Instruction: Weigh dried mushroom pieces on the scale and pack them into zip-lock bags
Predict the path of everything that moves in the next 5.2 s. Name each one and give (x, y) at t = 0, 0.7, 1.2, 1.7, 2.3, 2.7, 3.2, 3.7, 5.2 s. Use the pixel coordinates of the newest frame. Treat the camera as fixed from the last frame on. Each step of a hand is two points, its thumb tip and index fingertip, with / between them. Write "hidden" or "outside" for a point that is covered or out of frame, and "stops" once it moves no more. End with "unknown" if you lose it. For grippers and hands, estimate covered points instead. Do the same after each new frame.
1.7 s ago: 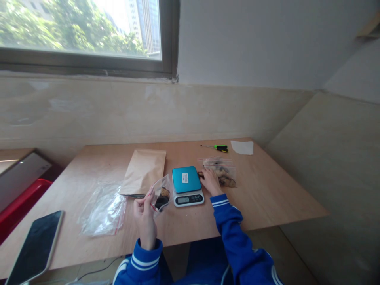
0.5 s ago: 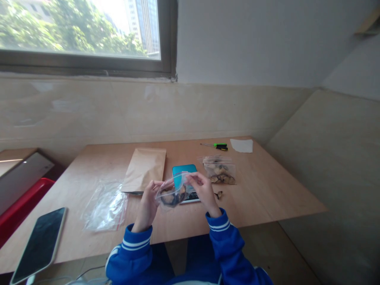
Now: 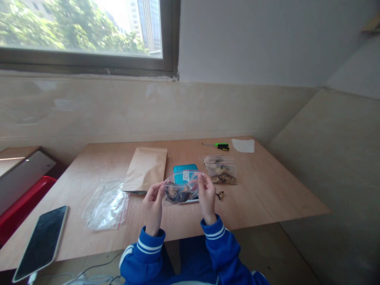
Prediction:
clear zip-lock bag of dried mushrooms: (180, 190) (176, 195) (175, 200) (178, 201) (177, 200) (174, 202) (173, 203) (168, 205) (233, 180)
left hand: (164, 187)/(165, 185) (151, 185)/(153, 189) (161, 191)/(164, 192) (173, 194)/(172, 193) (171, 194)/(172, 195) (167, 195)/(166, 195) (166, 197)/(167, 197) (155, 196)/(155, 196) (136, 194)/(137, 182)
right hand: (200, 175)/(197, 175) (201, 180)/(196, 184) (174, 193)/(173, 190) (181, 187)/(178, 194) (178, 187)/(174, 194) (178, 190)/(174, 197) (181, 192)/(176, 198) (182, 194)/(178, 197) (238, 176)/(249, 172)

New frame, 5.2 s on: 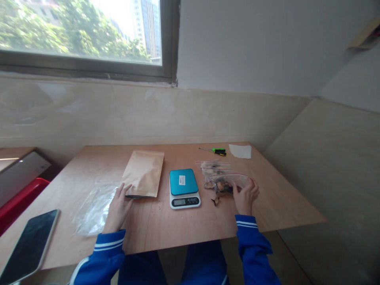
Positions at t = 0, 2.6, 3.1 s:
brown paper pouch: (143, 174) (152, 179) (151, 179)
left hand: (131, 198)/(132, 185) (150, 191)/(150, 186) (144, 185)/(144, 180)
right hand: (234, 181)/(245, 178) (150, 200)/(147, 197) (173, 195)/(170, 191)

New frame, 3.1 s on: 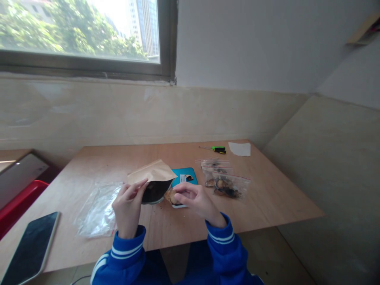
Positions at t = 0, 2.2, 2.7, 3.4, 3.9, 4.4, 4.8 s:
long dried mushroom slice: (175, 197) (182, 185) stops
dark dried mushroom slice: hidden hidden hidden (151, 204) (194, 181) (191, 185) (191, 186)
left hand: (145, 184)/(145, 180) (149, 199)/(150, 193) (152, 199)/(152, 193) (146, 196)/(147, 190) (147, 195)/(146, 190) (147, 196)/(146, 191) (148, 197)/(149, 191)
right hand: (174, 194)/(172, 190) (139, 202)/(140, 193) unknown

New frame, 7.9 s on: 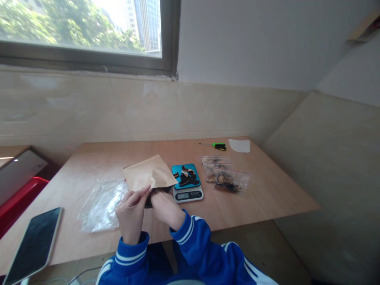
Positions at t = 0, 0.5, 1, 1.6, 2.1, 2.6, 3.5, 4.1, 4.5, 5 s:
pale dried mushroom piece: hidden hidden hidden hidden hidden (148, 204) (177, 168) stops
dark dried mushroom piece: hidden hidden hidden hidden hidden (157, 201) (193, 178) (206, 170) (206, 174) (198, 170)
left hand: (150, 191)/(149, 187) (153, 194)/(153, 189) (146, 190)/(146, 185) (148, 191)/(148, 186) (146, 188)/(146, 183) (144, 185)/(143, 181) (137, 180)/(135, 177) stops
right hand: (153, 199)/(145, 194) (147, 191)/(133, 190) unknown

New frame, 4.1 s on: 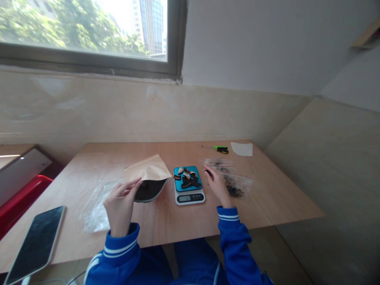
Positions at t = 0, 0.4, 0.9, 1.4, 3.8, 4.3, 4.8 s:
dark dried mushroom piece: (208, 173) (208, 177) (200, 173) (193, 169) stops
small brown mushroom piece: hidden hidden hidden hidden hidden (176, 188) (187, 174)
left hand: (140, 183)/(138, 179) (140, 184)/(138, 180) (141, 182)/(139, 178) (141, 181)/(139, 178) (148, 195)/(149, 189) (143, 190)/(144, 185) (142, 192)/(142, 187)
right hand: (206, 172)/(202, 165) (205, 176)/(201, 170) (196, 172)/(194, 165) (192, 167)/(189, 164) (152, 193)/(145, 194) (182, 186)/(179, 188) (187, 169)/(187, 172)

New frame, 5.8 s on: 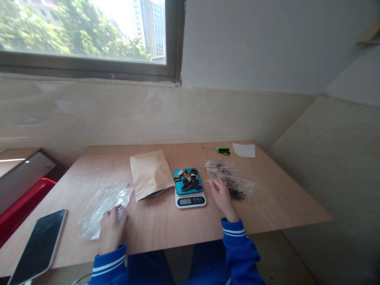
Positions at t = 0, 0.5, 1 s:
left hand: (125, 211)/(121, 206) (119, 204)/(117, 208) (155, 197)/(152, 182)
right hand: (210, 181)/(205, 182) (202, 182)/(197, 183) (194, 185)/(188, 186)

